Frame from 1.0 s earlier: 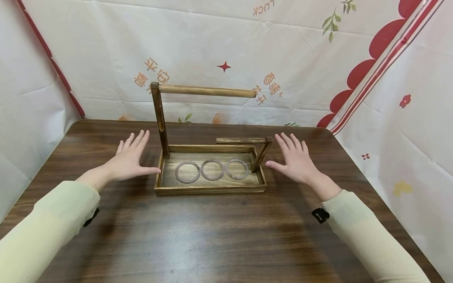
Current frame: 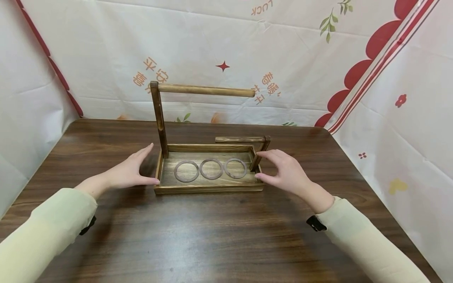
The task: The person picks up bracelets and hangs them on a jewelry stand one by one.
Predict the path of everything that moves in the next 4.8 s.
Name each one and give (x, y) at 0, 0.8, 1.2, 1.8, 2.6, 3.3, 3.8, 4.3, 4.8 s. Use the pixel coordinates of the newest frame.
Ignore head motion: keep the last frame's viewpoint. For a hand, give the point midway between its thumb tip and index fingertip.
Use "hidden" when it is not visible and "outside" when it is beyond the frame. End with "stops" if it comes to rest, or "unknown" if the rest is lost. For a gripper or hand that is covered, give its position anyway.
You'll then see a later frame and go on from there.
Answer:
translucent pale pink bangle: (235, 168) (235, 168) (235, 168) (235, 168) (235, 168) (234, 167) (235, 168) (242, 168) (249, 167)
left hand: (164, 161) (168, 171) stops
right hand: (263, 164) (242, 166) (237, 165) (233, 165) (233, 165) (234, 166) (236, 163) (242, 164) (249, 162)

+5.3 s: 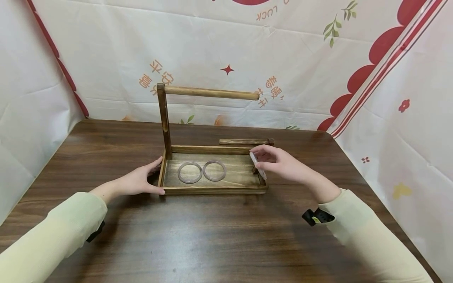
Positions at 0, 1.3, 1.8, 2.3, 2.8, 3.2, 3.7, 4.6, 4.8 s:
translucent pale pink bangle: (258, 165) (266, 130) (266, 124) (266, 116) (265, 112) (266, 107) (264, 104) (260, 98) (258, 97)
right hand: (259, 158) (272, 119) (273, 112) (272, 105) (272, 100) (274, 96) (271, 93) (266, 89) (264, 87)

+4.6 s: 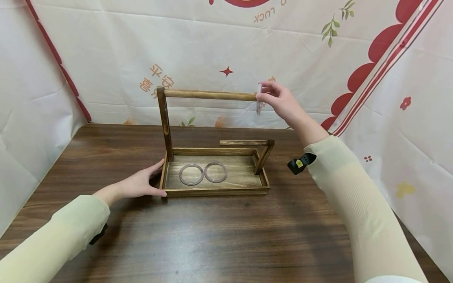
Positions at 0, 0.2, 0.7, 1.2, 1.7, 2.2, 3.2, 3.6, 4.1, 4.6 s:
translucent pale pink bangle: (259, 99) (257, 97) (252, 96) (246, 94) (241, 92) (235, 92) (215, 92) (202, 94) (192, 96) (186, 100)
right hand: (265, 89) (263, 88) (257, 85) (252, 83) (245, 83) (240, 82) (218, 84) (207, 87) (196, 90) (190, 95)

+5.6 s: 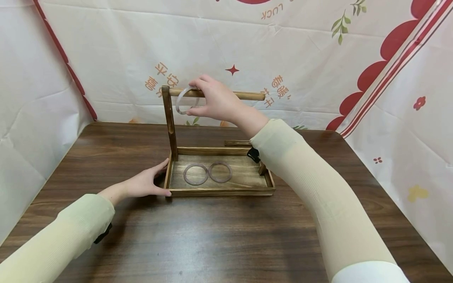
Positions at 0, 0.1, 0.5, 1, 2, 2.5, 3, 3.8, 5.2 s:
right hand: (195, 99) (194, 97) (196, 93) (199, 115) (208, 160) (212, 169) (217, 169) (218, 169) (218, 173)

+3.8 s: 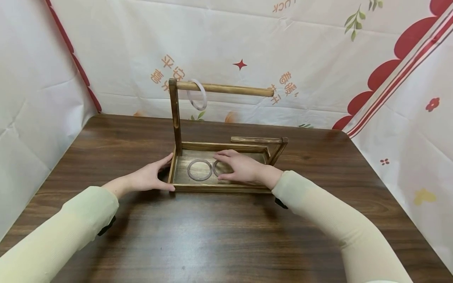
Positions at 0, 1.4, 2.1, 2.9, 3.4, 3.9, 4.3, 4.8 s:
translucent pale pink bangle: (224, 168) (223, 168) (223, 168) (219, 169) (213, 170) (207, 170) (204, 167) (203, 160)
right hand: (223, 166) (223, 170) (224, 169) (221, 168) (216, 170) (211, 169) (207, 166) (204, 160)

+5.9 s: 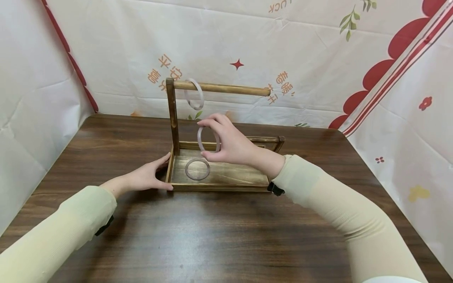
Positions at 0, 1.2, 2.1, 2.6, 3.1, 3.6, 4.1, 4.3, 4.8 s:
translucent pale pink bangle: (208, 141) (227, 131) (240, 123) (249, 117) (262, 112) (271, 106) (273, 103) (273, 101) (273, 98)
right hand: (206, 139) (226, 128) (242, 118) (251, 113) (265, 107) (274, 100) (277, 96) (277, 95) (277, 92)

